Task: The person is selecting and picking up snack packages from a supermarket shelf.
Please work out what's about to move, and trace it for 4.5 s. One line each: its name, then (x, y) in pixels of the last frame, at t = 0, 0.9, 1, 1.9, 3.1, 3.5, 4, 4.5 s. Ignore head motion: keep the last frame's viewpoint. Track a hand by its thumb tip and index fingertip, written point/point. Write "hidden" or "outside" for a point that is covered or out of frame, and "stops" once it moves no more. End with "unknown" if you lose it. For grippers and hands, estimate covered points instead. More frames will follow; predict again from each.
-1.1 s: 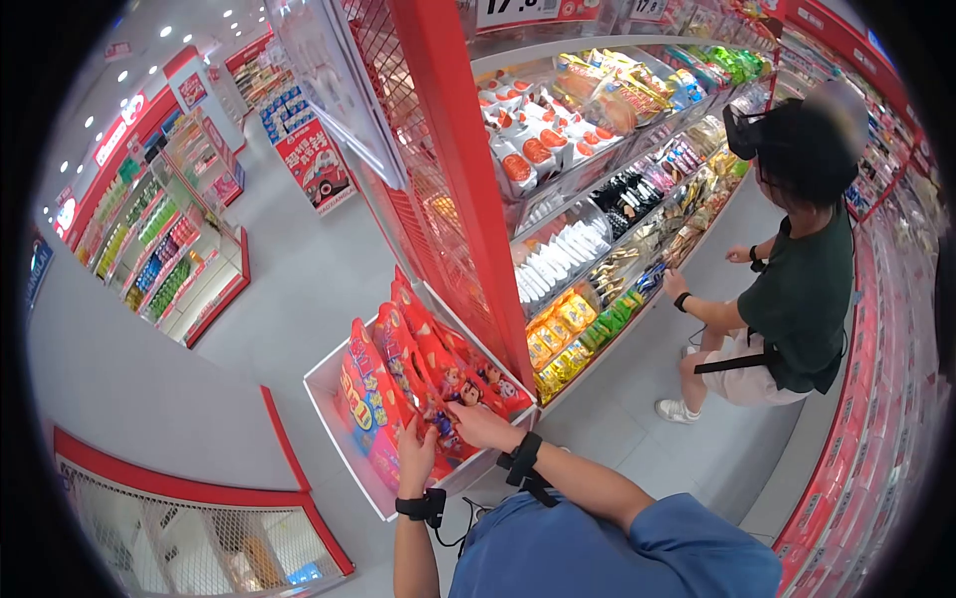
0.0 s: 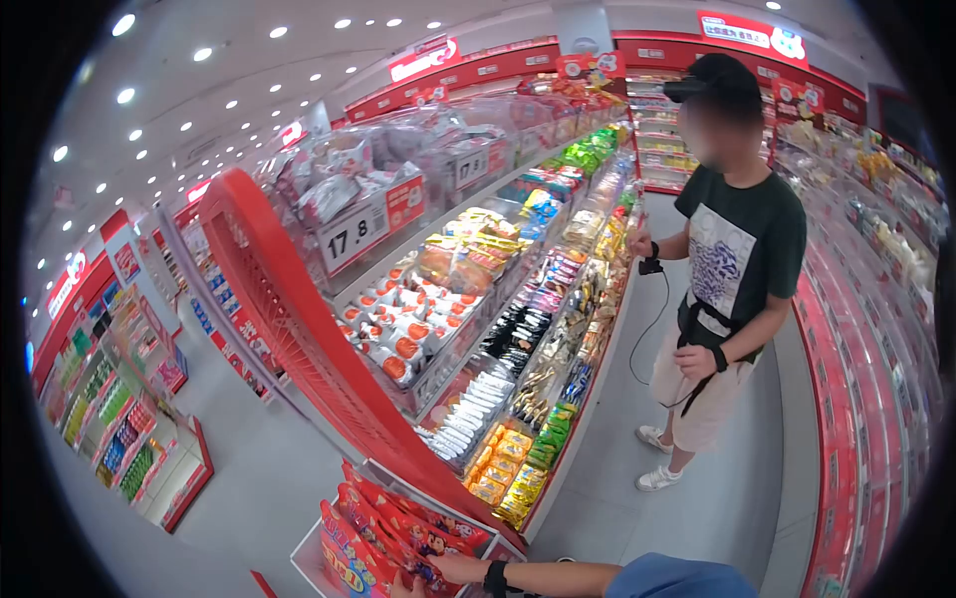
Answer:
red cartoon snack bag: (353, 561) (359, 570) (359, 570) (360, 571) (340, 581) (335, 583) (336, 574) (325, 574)
red cartoon snack bag: (376, 538) (370, 538) (368, 537) (370, 535) (343, 570) (345, 577) (350, 565) (332, 568)
red cartoon snack bag: (406, 523) (406, 523) (406, 523) (406, 523) (406, 523) (406, 523) (407, 530) (373, 553)
left hand: (419, 569)/(413, 567) (428, 579)/(403, 569) (427, 579)/(402, 569) (428, 579)/(405, 569) outside outside (389, 597)/(378, 582) (374, 585)/(371, 596)
right hand: (437, 570)/(430, 563) (442, 572)/(425, 552) (438, 570)/(427, 555) (442, 571)/(426, 554) outside/(374, 590) (409, 597)/(392, 581) (444, 548)/(435, 535) outside/(386, 597)

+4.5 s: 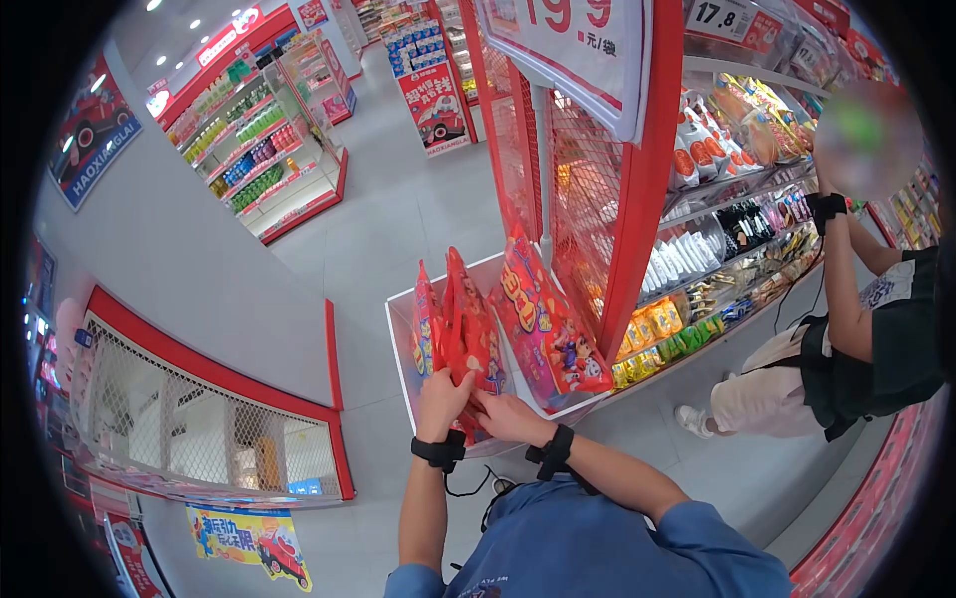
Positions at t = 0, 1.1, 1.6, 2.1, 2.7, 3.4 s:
red cartoon snack bag: (426, 336) (465, 342) (473, 353) (479, 353) (488, 343) (480, 353)
red cartoon snack bag: (454, 336) (495, 328) (514, 335) (515, 333) (522, 324) (512, 336)
red cartoon snack bag: (478, 336) (515, 330) (535, 329) (537, 327) (546, 320) (538, 331)
red cartoon snack bag: (544, 329) (546, 332) (557, 328) (560, 327) (566, 319) (566, 333)
left hand: (468, 372)/(453, 381) (509, 357)/(503, 366) (452, 360)/(444, 364) (454, 363)/(451, 368) (469, 355)/(458, 362) (438, 376)/(443, 372)
right hand: (475, 414)/(468, 391) (576, 371)/(573, 365) (578, 370)/(583, 370) (559, 372)/(575, 357) (574, 354)/(579, 355) (586, 345)/(589, 334)

